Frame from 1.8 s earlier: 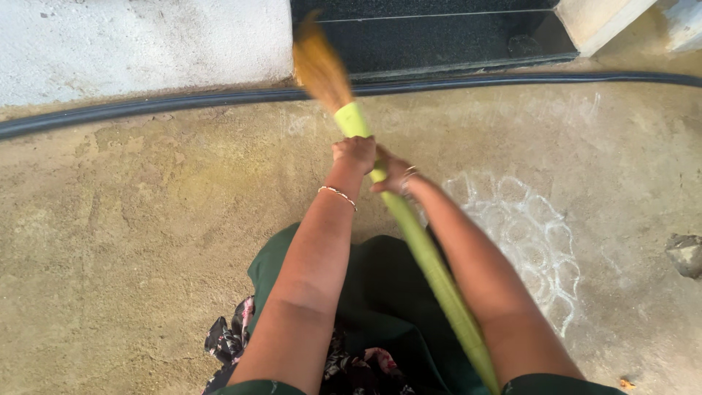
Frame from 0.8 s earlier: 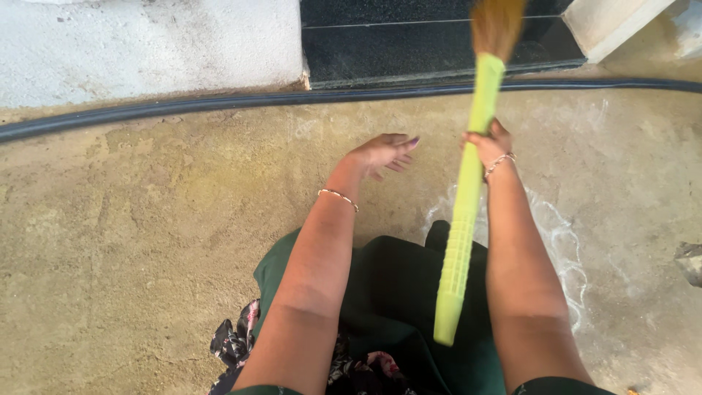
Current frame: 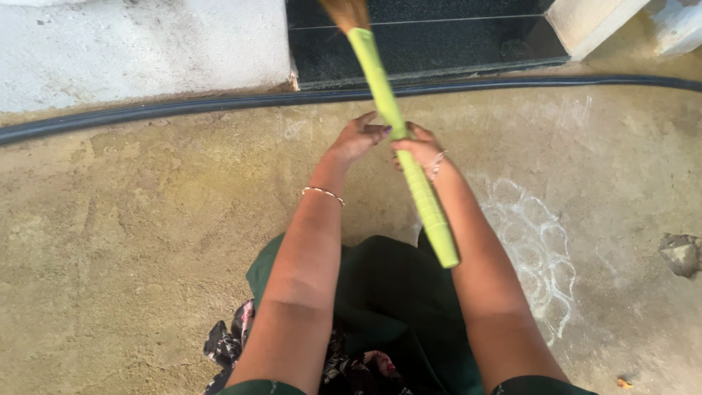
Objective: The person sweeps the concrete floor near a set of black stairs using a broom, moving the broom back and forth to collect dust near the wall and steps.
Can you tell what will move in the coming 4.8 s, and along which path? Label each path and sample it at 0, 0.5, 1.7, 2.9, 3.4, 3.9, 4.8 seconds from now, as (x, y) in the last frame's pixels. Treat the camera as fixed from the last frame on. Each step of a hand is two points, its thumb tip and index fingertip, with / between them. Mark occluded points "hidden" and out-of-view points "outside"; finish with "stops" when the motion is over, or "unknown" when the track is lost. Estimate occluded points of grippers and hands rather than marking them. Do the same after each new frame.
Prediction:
grass broom with lime green handle: (383, 93) (474, 107) (472, 144) (527, 133) (535, 103) (513, 116) (513, 100)
left hand: (392, 131)/(375, 110) (376, 143)/(372, 120) (382, 153)/(378, 132) (363, 156)/(357, 135) (383, 158)/(380, 136) (393, 160)/(392, 138) (406, 147)/(407, 129)
right hand: (392, 146)/(397, 125) (468, 156)/(472, 138) (465, 190)/(475, 168) (540, 159)/(530, 162) (513, 159)/(516, 153) (505, 157)/(503, 151) (497, 149)/(500, 139)

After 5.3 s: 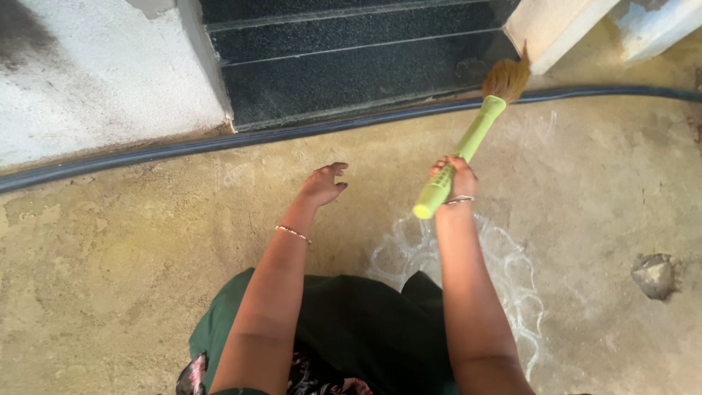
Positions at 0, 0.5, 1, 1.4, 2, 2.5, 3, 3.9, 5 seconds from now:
grass broom with lime green handle: (478, 127) (434, 102) (264, 146) (316, 195) (297, 232) (310, 231) (375, 224) (318, 210) (301, 219)
left hand: (344, 185)/(344, 165) (348, 177)/(346, 165) (269, 153)/(265, 149) (322, 213)/(315, 221) (298, 225)/(290, 213) (301, 219)/(296, 207) (313, 216)/(309, 194) (302, 195)/(298, 168) (287, 204)/(282, 184)
right hand: (451, 157)/(451, 157) (394, 176)/(410, 152) (307, 249)/(311, 192) (313, 230)/(312, 195) (289, 249)/(299, 213) (298, 235)/(305, 201) (358, 215)/(367, 195) (302, 214)/(300, 193) (295, 238)/(294, 189)

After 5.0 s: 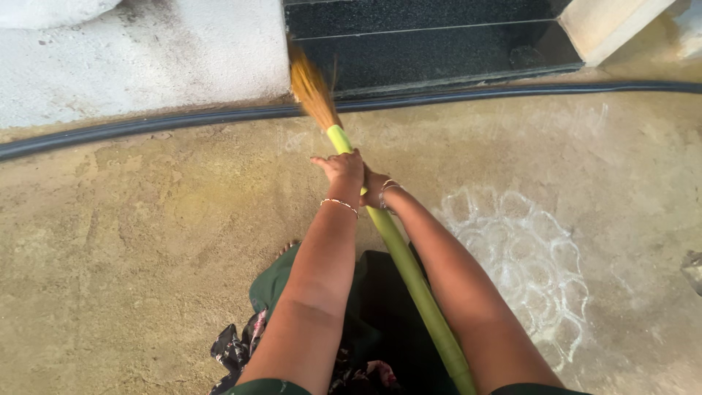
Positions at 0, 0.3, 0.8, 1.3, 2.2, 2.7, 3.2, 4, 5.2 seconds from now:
grass broom with lime green handle: (365, 189) (396, 176) (465, 174) (372, 186) (472, 167) (380, 185) (477, 183) (407, 164) (421, 165)
left hand: (355, 173)/(351, 155) (367, 173)/(368, 164) (371, 169)/(373, 160) (351, 185)/(347, 170) (361, 175)/(362, 170) (356, 177)/(354, 167) stops
right hand: (358, 206)/(359, 161) (388, 188)/(393, 151) (454, 169)/(460, 162) (368, 200)/(368, 166) (460, 172)/(477, 149) (376, 202)/(379, 165) (468, 181)/(475, 187) (403, 186)/(409, 154) (417, 188)/(423, 163)

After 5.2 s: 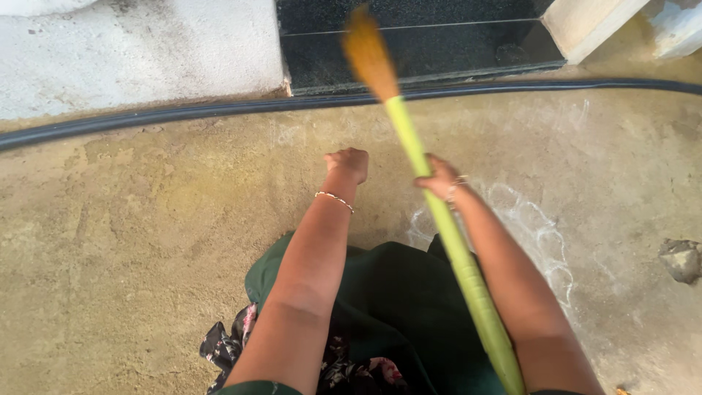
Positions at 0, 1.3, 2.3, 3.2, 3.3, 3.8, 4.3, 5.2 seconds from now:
grass broom with lime green handle: (420, 162) (412, 168) (360, 194) (468, 172) (451, 165) (375, 185) (471, 180) (402, 175)
left hand: (354, 168)/(356, 163) (372, 162)/(380, 136) (347, 179)/(345, 168) (340, 173)/(343, 167) (341, 174)/(344, 167) (342, 177)/(343, 164) (339, 176)/(341, 166) (338, 180)/(339, 171)
right hand: (415, 185)/(422, 160) (408, 189)/(415, 161) (357, 207)/(367, 170) (458, 171)/(464, 166) (440, 167)/(444, 161) (369, 193)/(375, 172) (458, 177)/(469, 175) (392, 178)/(403, 155)

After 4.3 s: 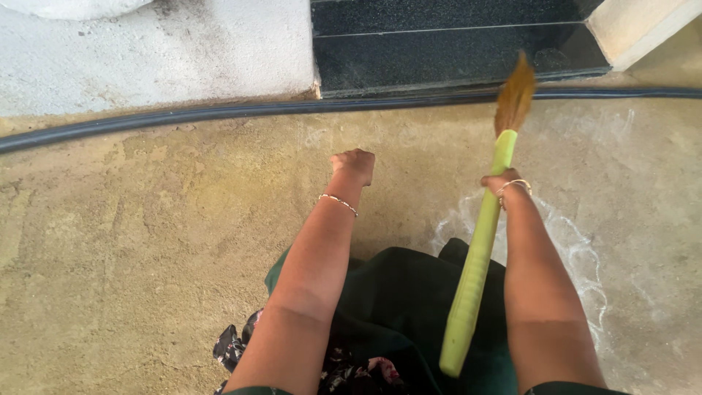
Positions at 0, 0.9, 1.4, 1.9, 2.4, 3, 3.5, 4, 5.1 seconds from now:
grass broom with lime green handle: (495, 187) (423, 178) (485, 184) (390, 194) (495, 182) (476, 149) (425, 170) (501, 162) (410, 129)
left hand: (360, 177)/(362, 167) (359, 181)/(360, 172) (363, 179)/(366, 169) (369, 185)/(368, 169) (367, 180)/(370, 172) (365, 177)/(366, 169) (364, 177)/(367, 171) (366, 174)/(370, 169) (409, 145)/(410, 137)
right hand: (482, 182)/(493, 181) (413, 181)/(426, 158) (475, 175)/(481, 171) (391, 210)/(394, 171) (489, 180)/(504, 176) (466, 160)/(472, 145) (416, 179)/(414, 152) (493, 158)/(493, 159) (418, 139)/(407, 121)

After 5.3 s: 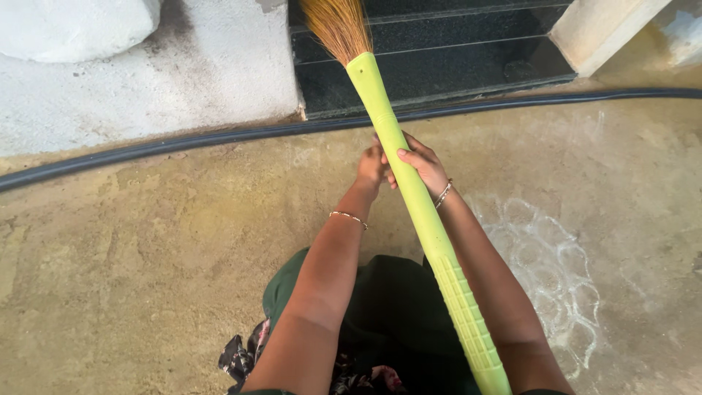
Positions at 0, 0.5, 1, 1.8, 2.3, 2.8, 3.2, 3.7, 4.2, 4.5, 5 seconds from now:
grass broom with lime green handle: (392, 137) (388, 151) (367, 146) (446, 136) (382, 183) (471, 184) (479, 171) (493, 171) (547, 140) (479, 141) (507, 115)
left hand: (377, 136)/(387, 155) (387, 134)/(384, 144) (365, 135)/(351, 137) (376, 161)/(374, 144) (383, 178)/(376, 160) (388, 187)/(381, 168) (398, 191)/(392, 172) (410, 207)/(409, 187) (419, 206)/(415, 192) (428, 212)/(427, 193) (438, 218)/(437, 199)
right hand: (402, 152)/(390, 135) (389, 194)/(401, 147) (381, 196)/(382, 149) (443, 183)/(455, 149) (395, 229)/(400, 188) (462, 210)/(472, 199) (476, 207)/(488, 184) (488, 186)/(487, 186) (518, 179)/(526, 172) (465, 182)/(457, 186) (504, 155)/(490, 150)

